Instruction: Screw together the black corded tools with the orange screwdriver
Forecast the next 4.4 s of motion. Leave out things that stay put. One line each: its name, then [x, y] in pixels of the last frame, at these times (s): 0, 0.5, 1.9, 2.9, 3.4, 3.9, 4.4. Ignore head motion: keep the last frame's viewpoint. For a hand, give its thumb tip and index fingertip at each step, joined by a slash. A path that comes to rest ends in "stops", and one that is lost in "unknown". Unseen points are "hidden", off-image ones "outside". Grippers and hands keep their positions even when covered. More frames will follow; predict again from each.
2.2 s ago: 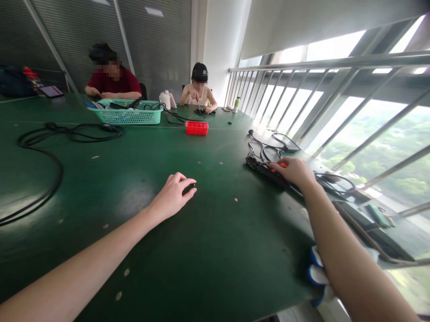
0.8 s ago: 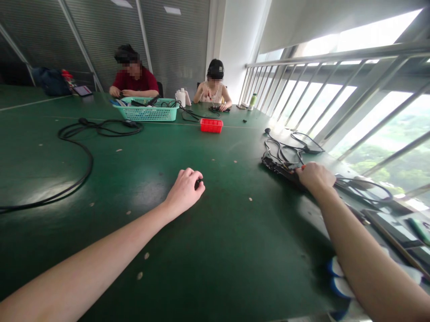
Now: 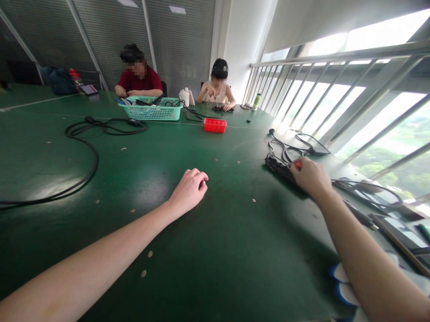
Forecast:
orange and black screwdriver: [298, 165] [289, 169] hidden [318, 175] [251, 179] [241, 182] [234, 196]
black corded electric tool: [298, 181] [302, 183] hidden [318, 185] [240, 176] [229, 179] [233, 178]
left hand: [205, 182]/[209, 183] [216, 189]/[209, 174] [212, 186]/[212, 176] [222, 200]/[229, 192] [227, 191]/[230, 173] [217, 180]/[219, 171] [212, 185]/[219, 169]
right hand: [289, 165]/[293, 167] [274, 171]/[283, 171] unknown

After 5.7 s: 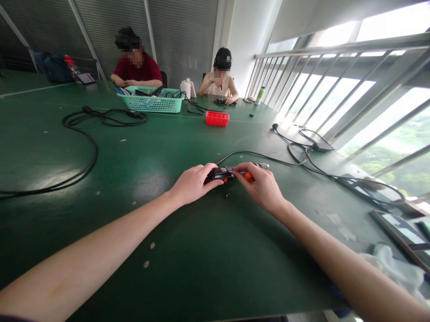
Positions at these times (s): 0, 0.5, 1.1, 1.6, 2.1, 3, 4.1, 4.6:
orange and black screwdriver: [249, 176] [246, 178] [244, 191] [237, 199] [242, 186] hidden [249, 180] [243, 196]
right hand: [238, 175]/[234, 172] [231, 174]/[231, 174] [230, 198]/[228, 191] [225, 204]/[221, 195] [230, 187]/[232, 185] [245, 185]/[244, 185] [239, 178]/[230, 173] [231, 202]/[229, 199]

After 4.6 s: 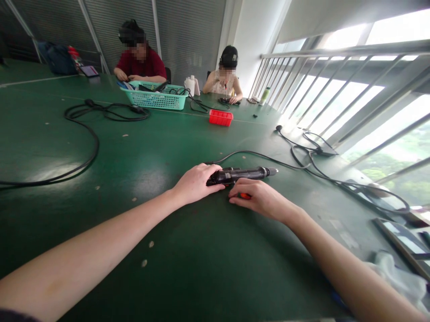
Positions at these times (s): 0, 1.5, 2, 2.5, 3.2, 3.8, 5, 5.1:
orange and black screwdriver: [245, 196] [266, 178] [258, 180] [257, 179] [257, 182] [254, 185] [268, 177] [266, 176]
left hand: [223, 187]/[223, 171] [217, 181]/[216, 178] [219, 185]/[215, 179] [218, 185]/[216, 180] [218, 186]/[215, 179] [218, 188]/[215, 179] [225, 188]/[224, 174] [225, 188]/[225, 172]
right hand: [232, 201]/[231, 199] [268, 173]/[268, 172] [258, 179]/[260, 179] [261, 179]/[258, 180] [248, 184]/[248, 176] [243, 187]/[249, 180] [258, 177]/[266, 169] [254, 179]/[266, 169]

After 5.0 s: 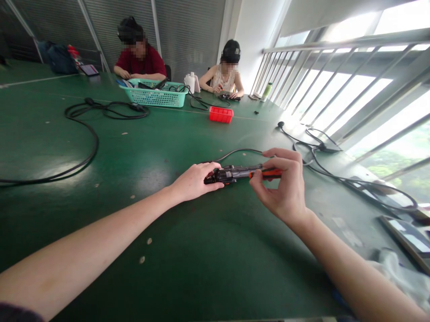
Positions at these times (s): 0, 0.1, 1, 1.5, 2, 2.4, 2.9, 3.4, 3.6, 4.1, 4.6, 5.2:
orange and black screwdriver: [266, 174] [265, 174] [272, 167] [271, 164] [252, 184] [250, 182] [251, 179] [276, 169] [275, 169] [267, 169] [267, 168] [260, 173]
right hand: [256, 175]/[263, 167] [252, 177]/[264, 166] [258, 169]/[272, 160] [256, 168]/[275, 156] [237, 184]/[246, 184] [236, 184]/[247, 181] [239, 183]/[245, 173] [267, 167]/[277, 162] [267, 166]/[275, 161] [256, 169]/[269, 156] [258, 167]/[269, 160] [248, 177]/[262, 167]

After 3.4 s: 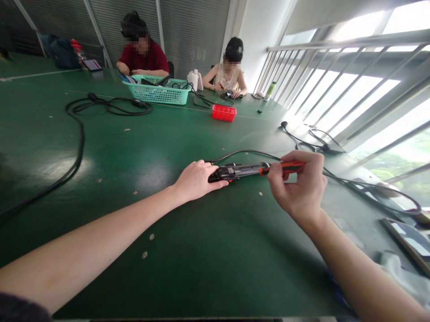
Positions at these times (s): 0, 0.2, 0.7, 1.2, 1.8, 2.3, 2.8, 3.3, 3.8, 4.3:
orange and black screwdriver: [281, 168] [280, 168] [272, 168] [272, 167] [265, 172] [255, 177] [267, 172] [270, 169] [276, 165] [275, 165]
right hand: [271, 165]/[282, 161] [272, 164]/[280, 159] [260, 167]/[273, 155] [262, 166]/[274, 159] [252, 175]/[267, 166] [243, 182]/[254, 169] [258, 173]/[268, 164] [261, 170]/[269, 163] [264, 165]/[277, 157] [263, 168]/[276, 158]

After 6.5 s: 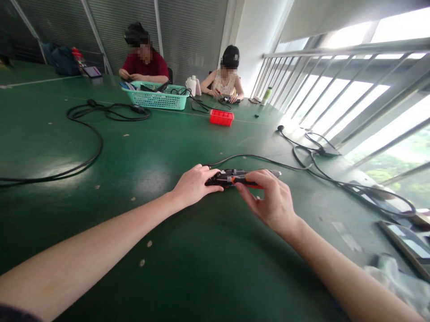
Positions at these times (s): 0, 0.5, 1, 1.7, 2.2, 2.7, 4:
orange and black screwdriver: [249, 182] [276, 175] [269, 173] [272, 169] [270, 174] [253, 181] [269, 175]
right hand: [240, 187]/[244, 179] [264, 174]/[275, 168] [255, 175]/[270, 159] [261, 169]/[275, 160] [258, 174]/[271, 166] [243, 185]/[251, 177] [260, 178]/[267, 170]

